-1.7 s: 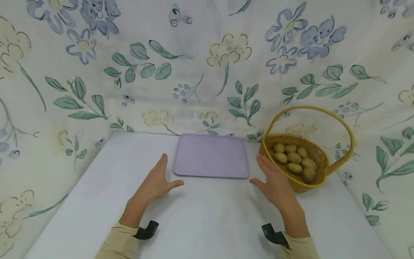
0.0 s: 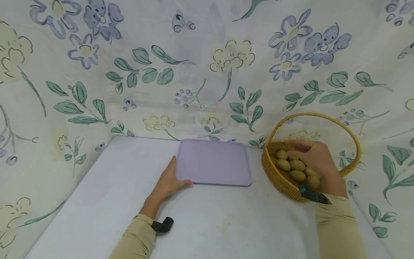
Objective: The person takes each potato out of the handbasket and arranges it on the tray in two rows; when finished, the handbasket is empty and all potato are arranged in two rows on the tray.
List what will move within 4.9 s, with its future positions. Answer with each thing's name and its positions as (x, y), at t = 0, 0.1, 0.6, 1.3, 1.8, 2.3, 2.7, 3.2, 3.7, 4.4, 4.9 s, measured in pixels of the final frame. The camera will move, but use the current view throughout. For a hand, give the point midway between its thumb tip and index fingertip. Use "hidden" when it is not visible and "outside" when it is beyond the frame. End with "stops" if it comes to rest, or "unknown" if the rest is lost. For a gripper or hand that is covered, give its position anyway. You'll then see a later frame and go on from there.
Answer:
small yellow potato: (283, 165) (283, 165) (283, 165) (283, 165) (283, 165) (283, 165) (283, 165) (281, 165) (280, 166) (280, 162) (280, 155)
right hand: (283, 147) (284, 145) (284, 147) (280, 156) (277, 160) (276, 161) (276, 163) (274, 164) (272, 164) (272, 160) (273, 154)

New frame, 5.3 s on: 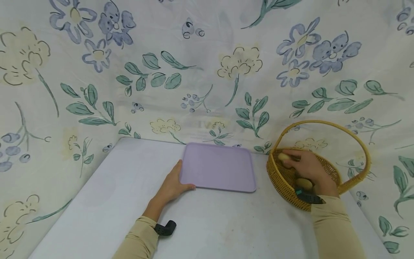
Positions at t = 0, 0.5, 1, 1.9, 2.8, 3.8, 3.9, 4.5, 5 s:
small yellow potato: (284, 157) (275, 152) (255, 150) (232, 149) (218, 148) (200, 148) (199, 148) stops
right hand: (278, 156) (270, 150) (250, 150) (227, 149) (213, 148) (194, 147) (193, 148) stops

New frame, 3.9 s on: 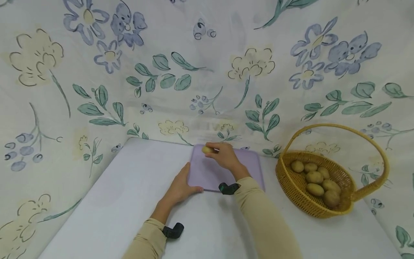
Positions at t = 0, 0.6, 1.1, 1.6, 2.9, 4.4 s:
small yellow potato: (208, 150) (205, 149) (204, 150) (201, 153) (199, 155) (197, 149)
right hand: (201, 149) (199, 149) (199, 150) (194, 153) (194, 152) (192, 149)

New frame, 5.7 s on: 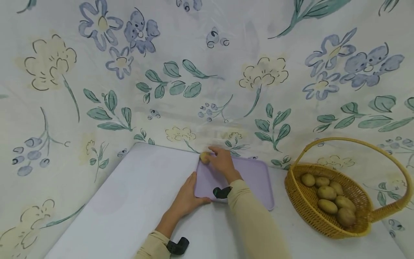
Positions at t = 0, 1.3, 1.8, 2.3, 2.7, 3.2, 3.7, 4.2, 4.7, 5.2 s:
small yellow potato: (327, 206) (327, 206) (327, 206) (327, 206) (327, 206) (327, 206) (328, 205) (327, 205) (327, 197) (323, 183)
right hand: (203, 151) (271, 157) (310, 170) (320, 182) (319, 190) (319, 199) (318, 200) (317, 201) (317, 193) (314, 178)

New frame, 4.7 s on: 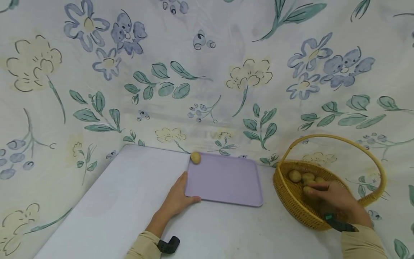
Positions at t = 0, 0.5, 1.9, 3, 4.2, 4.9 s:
small yellow potato: (310, 191) (306, 178) (258, 156) (221, 152) (210, 158) (208, 159)
right hand: (303, 188) (299, 174) (252, 153) (215, 151) (203, 156) (201, 158)

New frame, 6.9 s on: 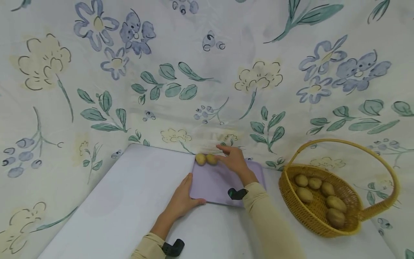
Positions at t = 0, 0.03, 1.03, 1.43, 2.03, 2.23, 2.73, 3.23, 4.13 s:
right hand: (211, 151) (212, 151) (262, 165) (289, 172) (307, 178) (306, 180) (303, 186) (300, 188) (297, 190)

